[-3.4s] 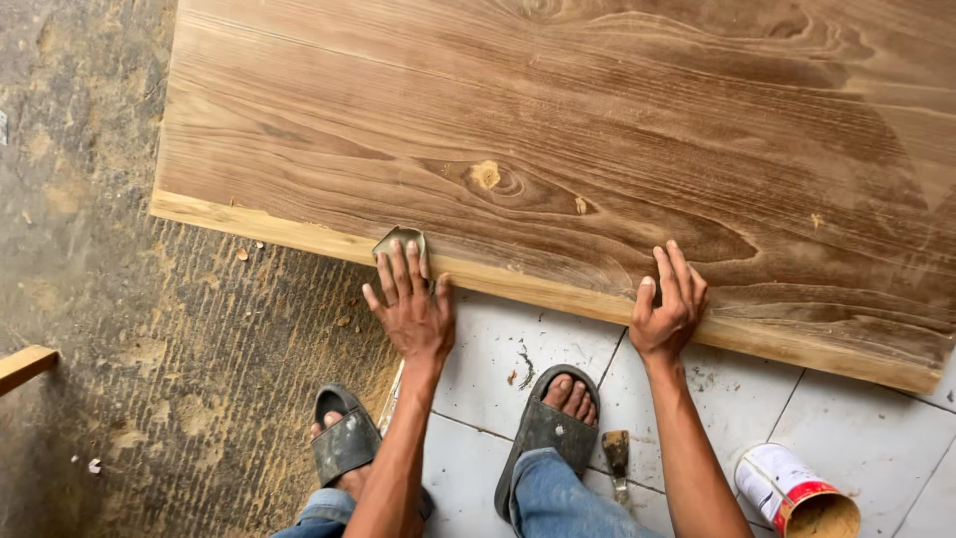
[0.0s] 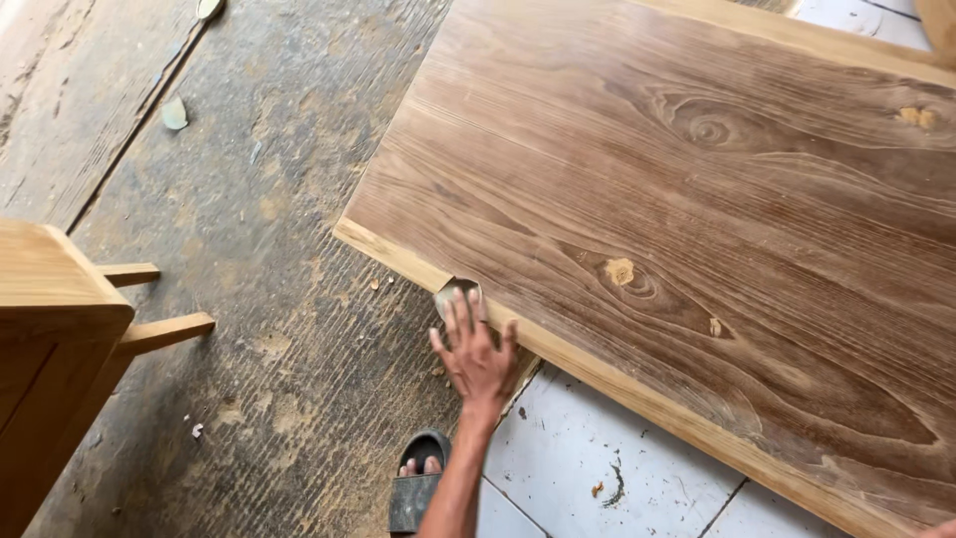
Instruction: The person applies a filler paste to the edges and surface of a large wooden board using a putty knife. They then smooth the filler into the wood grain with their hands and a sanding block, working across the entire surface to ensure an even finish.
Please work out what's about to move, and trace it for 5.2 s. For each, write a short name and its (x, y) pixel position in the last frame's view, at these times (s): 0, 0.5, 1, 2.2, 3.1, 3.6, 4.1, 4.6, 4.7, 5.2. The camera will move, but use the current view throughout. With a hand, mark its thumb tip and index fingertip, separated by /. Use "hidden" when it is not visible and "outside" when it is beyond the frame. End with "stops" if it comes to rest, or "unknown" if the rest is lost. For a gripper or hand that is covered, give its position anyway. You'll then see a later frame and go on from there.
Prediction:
folded sandpaper pad: (457, 296) (387, 237) (342, 218) (391, 244) (412, 245) (446, 232) (548, 279) (511, 299) (493, 292) (773, 431)
left hand: (514, 319)/(475, 291) (426, 243)/(391, 223) (373, 218)/(350, 209) (425, 246)/(403, 231) (444, 254)/(416, 231) (478, 254)/(450, 226) (572, 309)/(564, 274) (529, 327)/(519, 296) (527, 316)/(506, 284) (547, 367)/(554, 349)

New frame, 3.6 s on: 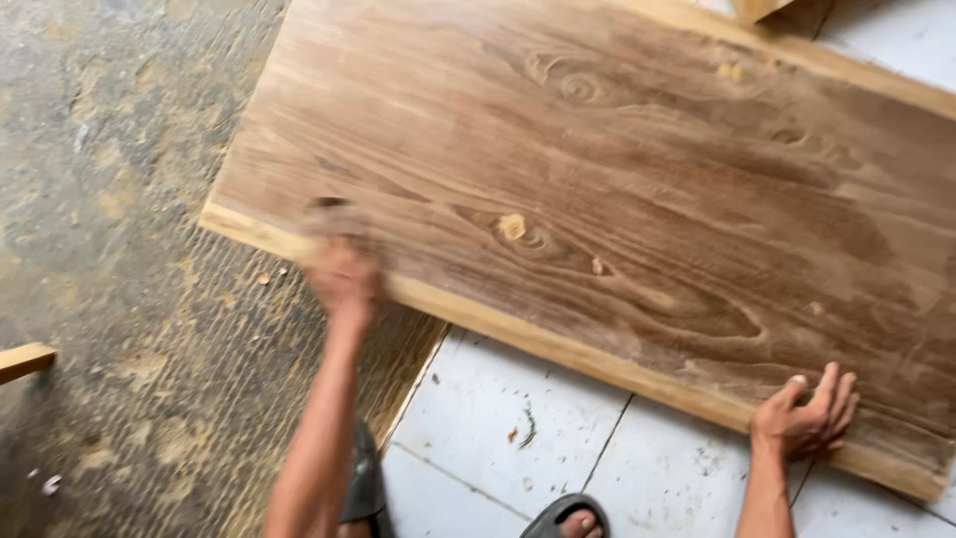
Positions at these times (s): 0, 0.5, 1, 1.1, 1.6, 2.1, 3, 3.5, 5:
folded sandpaper pad: (330, 215) (440, 248) (409, 276) (390, 270) (650, 350) (572, 259) (647, 289) (568, 286) (872, 327)
left hand: (369, 235)/(333, 209) (469, 275)/(454, 240) (432, 301)/(417, 271) (428, 290)/(402, 261) (455, 335)/(459, 316) (444, 302)/(422, 308) (443, 302)/(435, 320) (445, 302)/(432, 321) (434, 300)/(424, 319)
right hand: (799, 379)/(835, 366) (801, 378)/(835, 360) (701, 398)/(714, 364) (645, 401)/(649, 369) (587, 362)/(613, 326) (545, 271)/(550, 244) (601, 301)/(629, 274) (518, 305)/(545, 270) (846, 320)/(868, 308)

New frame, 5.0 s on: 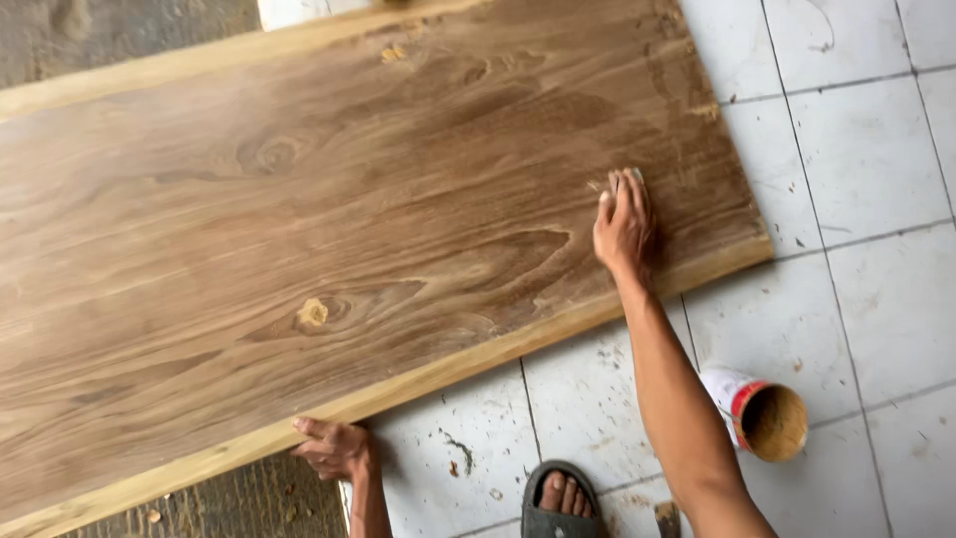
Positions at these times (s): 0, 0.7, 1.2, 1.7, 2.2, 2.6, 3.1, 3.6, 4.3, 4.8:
folded sandpaper pad: (627, 185) (604, 190) (614, 197) (591, 197) (549, 217) (614, 182) (621, 185) (729, 197) (684, 246) (754, 245)
left hand: (294, 421)/(308, 435) (292, 423)/(293, 447) (290, 424)/(281, 464) (293, 420)/(289, 456) (287, 429)/(303, 441) (296, 413)/(294, 443) (295, 421)/(294, 449) (292, 421)/(313, 432) (289, 426)/(299, 443) (285, 425)/(301, 439)
right hand: (607, 193)/(616, 171) (571, 203)/(589, 180) (589, 211)/(607, 183) (564, 214)/(575, 185) (522, 252)/(529, 207) (587, 196)/(598, 171) (602, 201)/(608, 176) (712, 193)/(724, 179) (642, 261)/(688, 235) (717, 240)/(751, 227)

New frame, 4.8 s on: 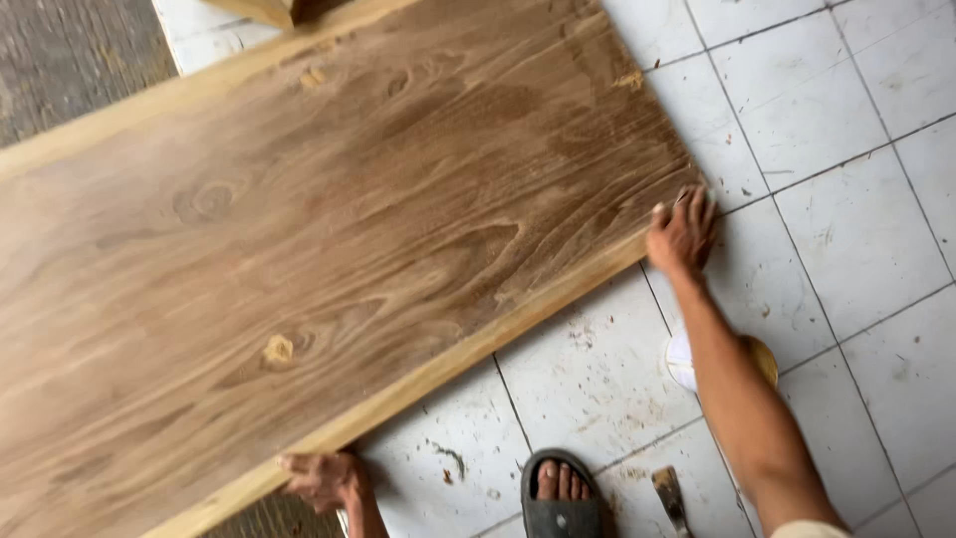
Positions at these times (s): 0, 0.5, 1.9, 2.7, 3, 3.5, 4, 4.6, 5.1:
folded sandpaper pad: (696, 202) (707, 204) (716, 160) (726, 232) (609, 243) (663, 174) (644, 181) (673, 154) (642, 185)
large wooden board: (284, 256) (284, 256) (288, 251) (316, 326) stops
left hand: (278, 461)/(299, 472) (282, 457)/(302, 475) (208, 492)/(214, 484) unknown
right hand: (660, 204)/(691, 184) (681, 209)/(710, 189) (681, 164)/(719, 143) (716, 253)/(717, 237) (574, 268)/(588, 231) (612, 193)/(625, 165) (593, 186)/(627, 161) (634, 163)/(667, 147) (619, 202)/(640, 169)

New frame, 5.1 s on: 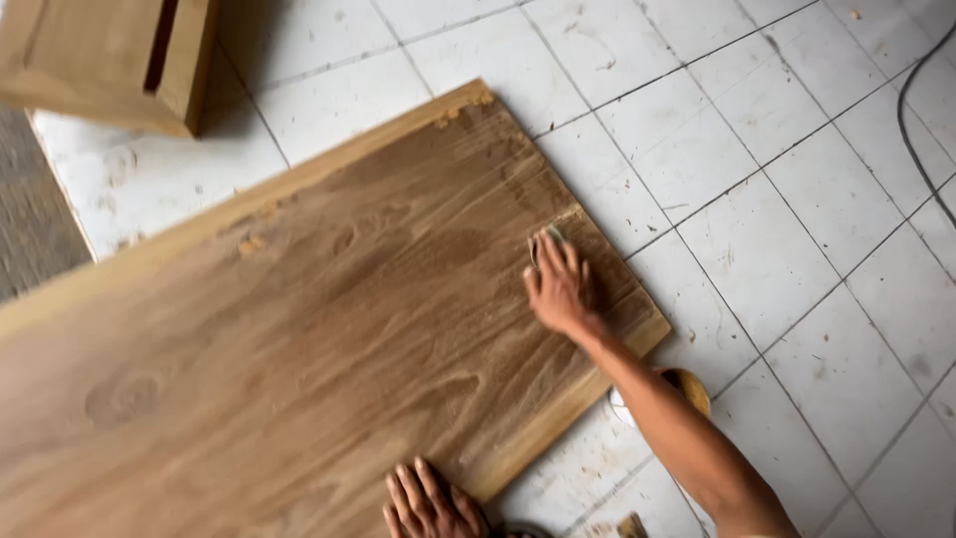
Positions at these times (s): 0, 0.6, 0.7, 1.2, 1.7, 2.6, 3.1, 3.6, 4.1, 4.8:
folded sandpaper pad: (550, 244) (555, 237) (534, 268) (570, 218) (575, 220) (582, 225) (571, 230) (548, 245) (571, 216) (573, 237)
right hand: (532, 262)/(545, 230) (523, 258)/(537, 227) (511, 287)/(520, 251) (548, 238)/(555, 219) (546, 247)/(558, 221) (559, 232)/(575, 213) (547, 258)/(559, 229) (525, 252)/(538, 223) (539, 228)/(562, 203) (533, 238)/(557, 212)

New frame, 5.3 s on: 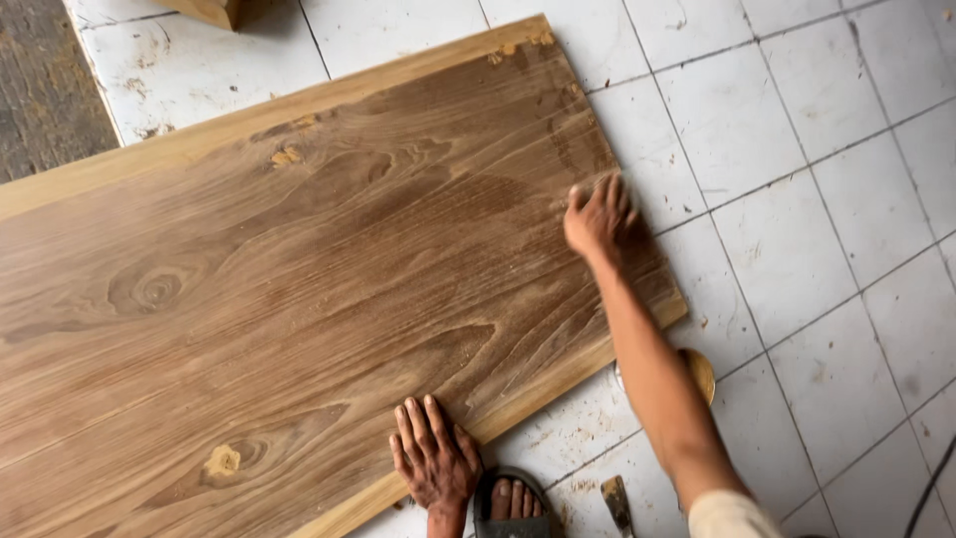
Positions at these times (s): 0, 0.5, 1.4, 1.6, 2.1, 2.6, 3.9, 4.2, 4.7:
folded sandpaper pad: (615, 190) (618, 190) (621, 190) (614, 209) (507, 242) (387, 335) (230, 451) (171, 506) (295, 431)
left hand: (456, 428)/(429, 400) (457, 428)/(430, 398) (458, 430)/(431, 401) (459, 430)/(431, 400) (458, 428)/(431, 398) (461, 430)/(432, 407) (279, 467)/(241, 463) (252, 474)/(203, 474) (338, 434)/(279, 425)
right hand: (574, 191)/(607, 174) (580, 201)/(606, 178) (584, 201)/(610, 177) (578, 204)/(599, 184) (500, 273)/(494, 237) (376, 377)/(366, 331) (455, 376)/(446, 345) stops

